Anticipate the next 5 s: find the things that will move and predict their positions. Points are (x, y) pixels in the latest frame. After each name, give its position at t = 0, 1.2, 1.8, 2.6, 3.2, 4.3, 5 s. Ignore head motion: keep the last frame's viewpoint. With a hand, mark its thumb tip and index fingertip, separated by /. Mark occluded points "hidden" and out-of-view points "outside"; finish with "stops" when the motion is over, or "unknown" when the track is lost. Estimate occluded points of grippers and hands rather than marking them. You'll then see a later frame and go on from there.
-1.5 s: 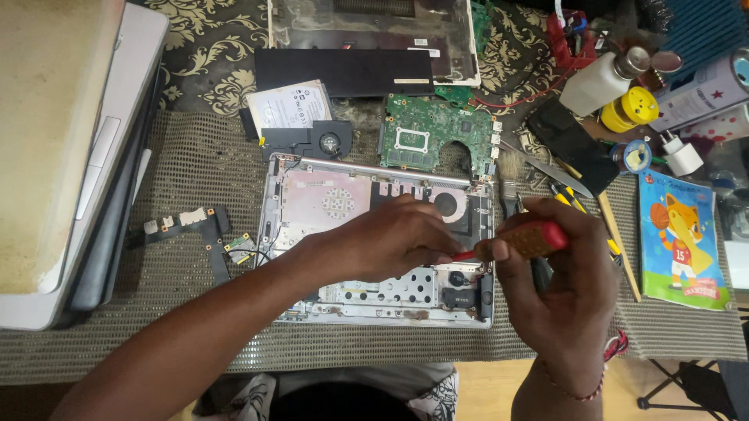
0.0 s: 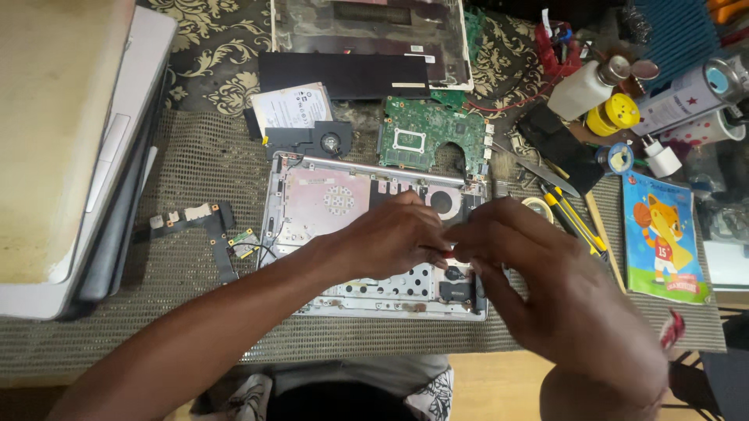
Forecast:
red and brown screwdriver: (474, 248) (489, 240) (495, 238) (493, 247) (494, 234) (512, 246) (557, 279)
left hand: (447, 268)/(449, 263) (459, 270)/(451, 251) (457, 264)/(454, 262) (456, 272)/(451, 255) (445, 263)/(470, 227) (380, 300)/(410, 300) (328, 301)/(336, 273)
right hand: (479, 259)/(451, 249) (465, 230)/(466, 201) (473, 226)/(474, 199) (463, 236)/(475, 199) (474, 238)/(498, 204) (506, 239)/(540, 217) (555, 293)/(559, 327)

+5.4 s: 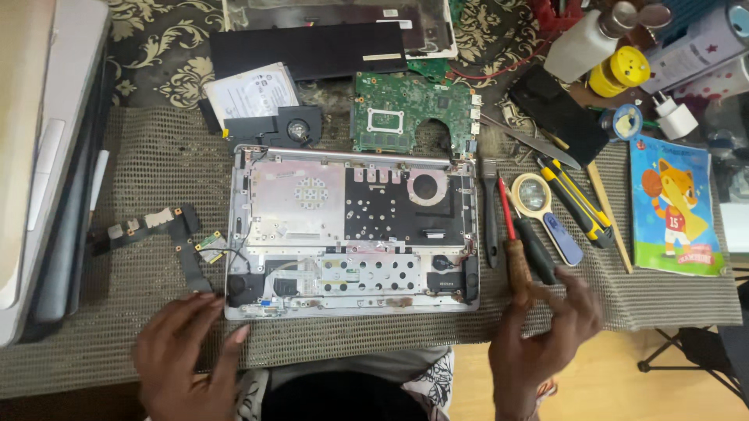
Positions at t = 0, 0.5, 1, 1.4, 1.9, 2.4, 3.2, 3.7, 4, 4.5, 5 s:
left hand: (249, 325)/(222, 304) (249, 315)/(229, 296) (246, 314)/(230, 289) (245, 314)/(230, 291) (244, 344)/(214, 305) (246, 352)/(235, 322) (292, 315)/(289, 299) (295, 307)/(291, 300) stops
right hand: (526, 290)/(529, 291) (465, 309)/(469, 303) (463, 297)/(477, 275) (471, 296)/(480, 275) (469, 347)/(466, 307) (483, 354)/(480, 299) (492, 335)/(479, 304) (475, 321)/(476, 293) (470, 312)/(471, 294) (467, 306)/(469, 301) (468, 307)/(470, 304)

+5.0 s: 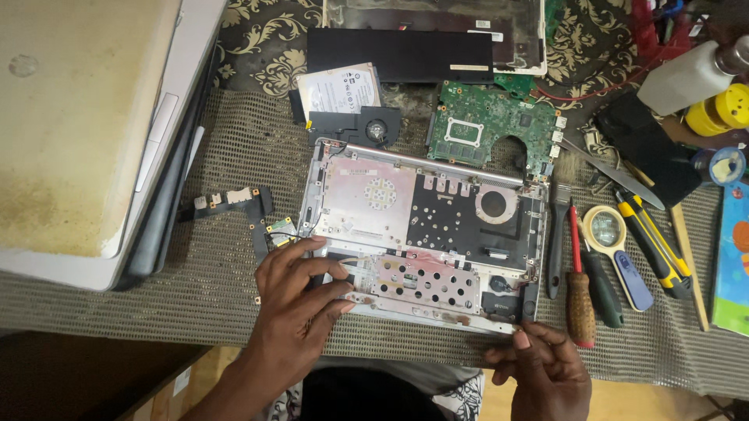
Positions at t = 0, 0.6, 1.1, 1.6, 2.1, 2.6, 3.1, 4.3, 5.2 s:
perforated metal bracket plate: (426, 288) (424, 301) (436, 274) (410, 240) (388, 249) (378, 255) (363, 246) (337, 91) (338, 90)
left hand: (351, 304)/(353, 293) (349, 320)/(350, 310) (343, 299)/(345, 282) (320, 276)/(318, 261) (342, 312)/(320, 208) (345, 306)/(339, 223) (321, 304)/(296, 217) (321, 126)/(308, 56) (316, 125)/(300, 57)
right hand: (519, 334)/(521, 331) (517, 343)/(521, 340) (551, 324)/(558, 315) (530, 281)/(538, 271) (503, 280)/(506, 267) (490, 279)/(494, 266) (484, 275)/(487, 245) (593, 314)/(593, 289) (597, 318)/(595, 305)

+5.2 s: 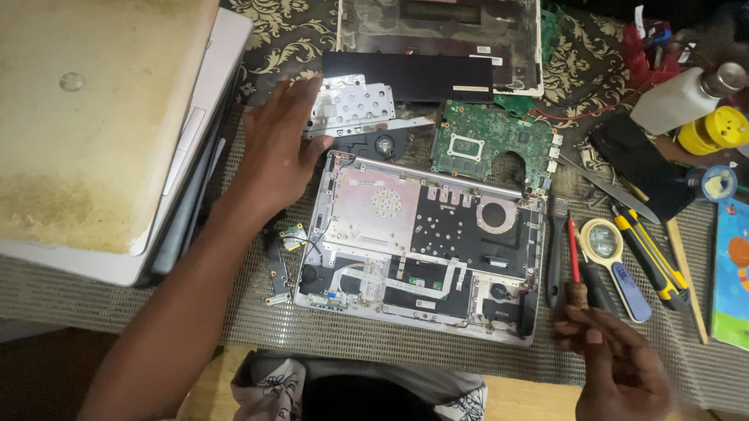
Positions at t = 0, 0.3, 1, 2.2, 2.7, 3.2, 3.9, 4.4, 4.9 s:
red and brown screwdriver: (576, 285) (576, 285) (576, 285) (576, 285) (576, 285) (578, 284) (617, 289) (632, 276) (641, 246)
left hand: (331, 140)/(318, 79) (350, 220)/(357, 181) (407, 336)/(410, 272) (386, 325)/(379, 290) (364, 310)/(379, 304) (373, 316)/(382, 316) (386, 317)/(381, 314) (377, 317)/(379, 317) (387, 324)/(389, 308)
right hand: (596, 326)/(594, 314) (589, 328)/(588, 323) (582, 322)/(572, 318) (600, 330)/(597, 323) (594, 333)/(599, 321) (579, 333)/(597, 320) (667, 339)/(672, 334) (668, 317)/(650, 279) (595, 218)/(593, 207)

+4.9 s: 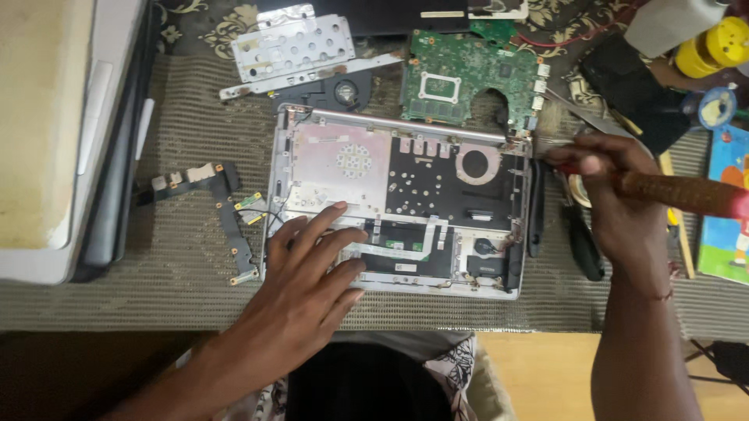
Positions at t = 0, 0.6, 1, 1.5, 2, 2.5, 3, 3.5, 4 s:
red and brown screwdriver: (638, 185) (633, 172) (661, 195) (591, 355) (618, 306) (637, 275) (603, 248) stops
left hand: (362, 294)/(364, 277) (353, 299)/(354, 282) (371, 298)/(376, 256) (393, 293)/(406, 241) (397, 294)/(402, 242) (385, 291)/(363, 232) (387, 294)/(359, 230) (392, 288)/(368, 225) (394, 281)/(364, 232)
right hand: (586, 157)/(582, 144) (647, 129)/(569, 139) (662, 158)/(615, 148) (522, 306)/(527, 295) (556, 290)/(540, 289) (560, 255)/(596, 256) (543, 240)/(574, 219) stops

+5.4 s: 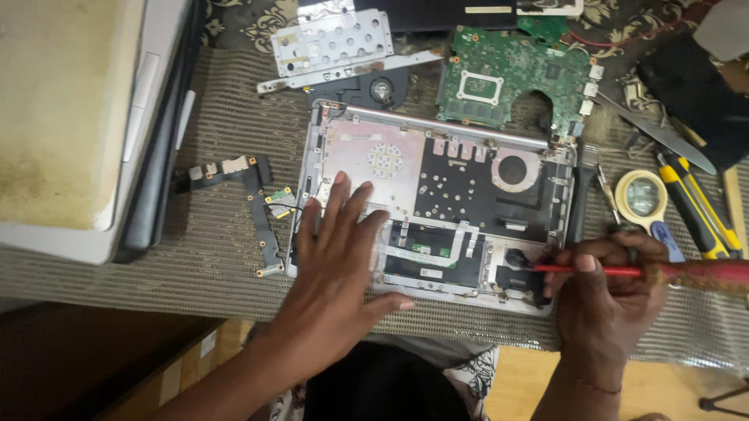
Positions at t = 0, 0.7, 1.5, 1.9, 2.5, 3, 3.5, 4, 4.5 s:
red and brown screwdriver: (655, 272) (650, 270) (655, 271) (677, 279) (527, 224) (521, 222) (523, 221) (532, 224) (560, 232)
left hand: (409, 301)/(383, 212) (306, 238)/(313, 212) (402, 305)/(397, 226) (400, 302)/(414, 218) (407, 304)/(417, 226) (409, 305)/(416, 224) (406, 304)/(416, 224) (417, 295)/(415, 229) (426, 238)/(420, 243)
right hand: (582, 258)/(620, 241) (577, 253)/(618, 238) (588, 258)/(620, 241) (689, 269)/(707, 250) (493, 225)/(561, 186) (487, 224)/(549, 186) (488, 222)/(544, 186) (493, 226)/(559, 190) (523, 233)/(605, 199)

